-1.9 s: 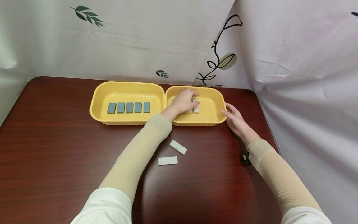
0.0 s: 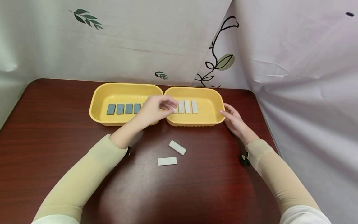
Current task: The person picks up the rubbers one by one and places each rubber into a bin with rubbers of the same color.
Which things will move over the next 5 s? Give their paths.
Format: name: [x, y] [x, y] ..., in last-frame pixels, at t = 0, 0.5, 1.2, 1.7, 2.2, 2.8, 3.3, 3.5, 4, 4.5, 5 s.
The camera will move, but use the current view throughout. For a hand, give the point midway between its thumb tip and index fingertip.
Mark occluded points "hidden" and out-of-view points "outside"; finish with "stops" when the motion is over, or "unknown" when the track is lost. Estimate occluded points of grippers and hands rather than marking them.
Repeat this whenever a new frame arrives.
left hand: [173, 108] [169, 127] [165, 147] [164, 156] [164, 162] [167, 164] [166, 165] stops

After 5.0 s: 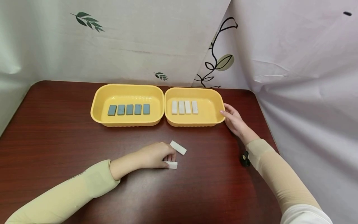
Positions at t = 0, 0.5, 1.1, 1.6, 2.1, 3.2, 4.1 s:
white rectangular eraser: [169, 165] [170, 162] [176, 153] [180, 141] [181, 132] [197, 112] [201, 106]
left hand: [166, 168] [168, 165] [175, 155] [179, 140] [180, 131] [195, 110] [198, 104]

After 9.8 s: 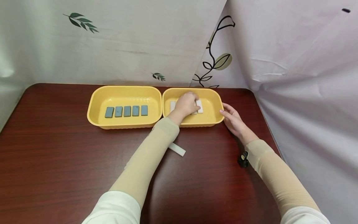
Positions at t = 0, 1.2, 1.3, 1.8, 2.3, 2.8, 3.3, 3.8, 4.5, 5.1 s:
left hand: [197, 103] [199, 107] [199, 107] [200, 105] [200, 97] [200, 92] [196, 96] [193, 101] [185, 119] [183, 134]

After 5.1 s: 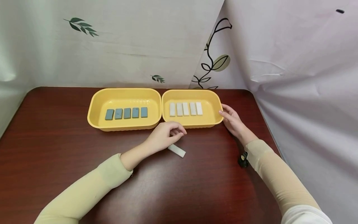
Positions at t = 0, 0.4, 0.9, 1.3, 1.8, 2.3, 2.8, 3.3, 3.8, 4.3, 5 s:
white rectangular eraser: [177, 150] [177, 150] [177, 150] [177, 151] [177, 152] [177, 152] [177, 152] [177, 152] [176, 151] [179, 147] [179, 143]
left hand: [182, 135] [180, 144] [175, 149] [174, 150] [172, 152] [172, 153] [171, 153] [170, 153] [169, 151] [175, 144] [178, 139]

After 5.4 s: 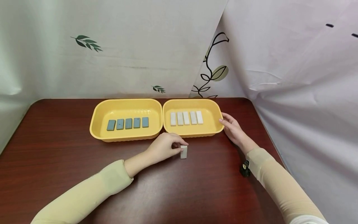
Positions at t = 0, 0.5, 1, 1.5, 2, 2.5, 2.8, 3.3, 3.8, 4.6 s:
white rectangular eraser: [183, 152] [193, 152] [200, 150] [204, 145] [206, 133] [207, 126] [208, 122] [209, 118] stops
left hand: [183, 148] [192, 147] [199, 144] [202, 138] [203, 125] [204, 118] [206, 114] [206, 111] stops

